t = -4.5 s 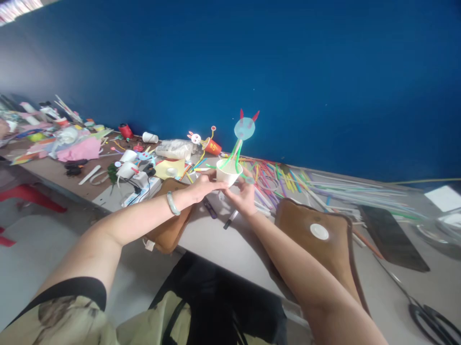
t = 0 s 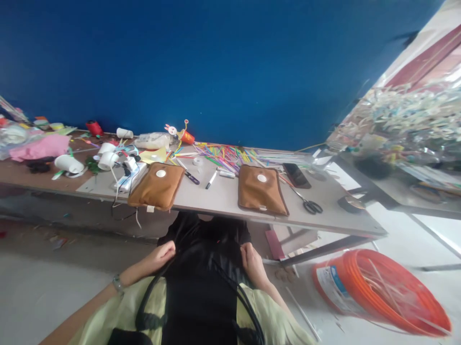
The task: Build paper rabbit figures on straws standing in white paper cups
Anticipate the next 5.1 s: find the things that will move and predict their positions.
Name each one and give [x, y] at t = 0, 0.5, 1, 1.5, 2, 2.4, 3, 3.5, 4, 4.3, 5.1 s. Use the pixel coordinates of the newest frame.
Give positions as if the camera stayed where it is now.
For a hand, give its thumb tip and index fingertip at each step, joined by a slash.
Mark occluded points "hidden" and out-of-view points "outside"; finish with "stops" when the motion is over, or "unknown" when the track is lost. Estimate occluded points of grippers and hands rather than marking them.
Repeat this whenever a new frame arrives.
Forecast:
left hand: [177, 251]/[175, 256] [203, 248]/[201, 240] [215, 252]/[214, 253] [205, 227]/[213, 221] [188, 158]/[189, 160] [168, 149]/[169, 149] [168, 155]/[171, 157] [168, 153]/[170, 155] [159, 150]/[162, 152] [168, 161]/[165, 159] [167, 164]/[165, 159]
right hand: [242, 248]/[242, 253] [240, 261]/[247, 266] [239, 254]/[229, 253] [232, 231]/[224, 228] [224, 190]/[222, 189] [217, 182]/[225, 184] [217, 184]/[222, 188] [217, 182]/[221, 188] stops

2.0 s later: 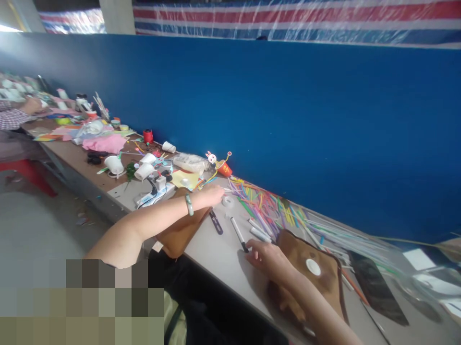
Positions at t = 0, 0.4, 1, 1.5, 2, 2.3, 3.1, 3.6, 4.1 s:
thin white paper strip: hidden hidden hidden hidden hidden hidden hidden [212, 184] [229, 187]
left hand: [217, 196]/[218, 197] [200, 177]/[201, 176] [198, 182]/[200, 184] [198, 180]/[199, 181] [191, 174]/[193, 176] [195, 187]/[193, 184] [193, 190]/[193, 183] [210, 180]/[207, 182] [226, 188]/[221, 185]
right hand: [248, 255]/[246, 252] [242, 239]/[251, 244] [242, 242]/[246, 248] [242, 239]/[245, 247] [243, 239]/[245, 246] [244, 239]/[245, 246] [244, 239]/[245, 245] [244, 239]/[244, 245] [247, 238]/[246, 233]

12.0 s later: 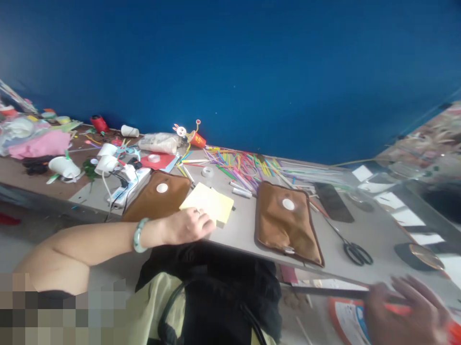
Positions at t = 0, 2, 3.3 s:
yellow paper: [209, 204] [231, 213] [228, 210]
clear drinking bottle: [372, 193] [383, 198] [372, 291]
left hand: [205, 221]/[207, 222] [236, 216]/[235, 213] [231, 211]/[228, 213]

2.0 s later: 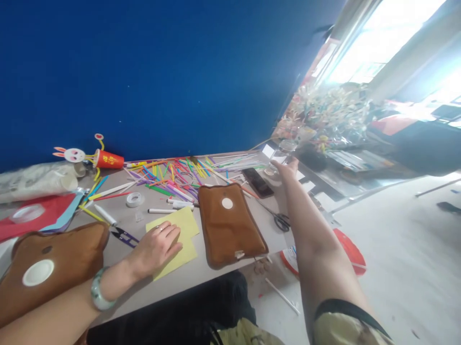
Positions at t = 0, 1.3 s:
clear drinking bottle: [282, 169] outside
right hand: [272, 161]/[286, 155] outside/[256, 302]

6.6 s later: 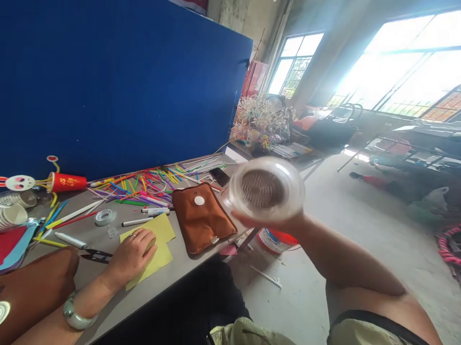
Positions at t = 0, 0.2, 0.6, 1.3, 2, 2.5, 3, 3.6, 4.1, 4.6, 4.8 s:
yellow paper: [150, 246] [151, 246] [152, 244] [154, 246] [155, 240] [152, 236] [162, 240] [157, 235] [157, 240] [157, 246] [156, 236]
clear drinking bottle: [258, 193] [255, 151] [248, 157] [242, 159] [236, 166] stops
white paper cup: hidden hidden hidden hidden hidden hidden hidden [10, 209] [11, 211] [15, 208] [30, 204]
left hand: [154, 243]/[155, 246] [154, 243]/[154, 247] [156, 243]/[157, 245] [155, 245]/[154, 251] [157, 262]/[155, 245] [157, 252]/[153, 242] [160, 246]/[156, 234] [163, 245]/[160, 234] unknown
right hand: [228, 213]/[233, 169] [237, 161]/[250, 148] [238, 157]/[249, 155] [233, 157]/[243, 155] [165, 219]/[160, 218] [148, 214]/[148, 213] [58, 255]/[54, 251] [33, 210]/[33, 214] [20, 213]/[17, 216] [28, 205]/[28, 202] [46, 200]/[42, 197]

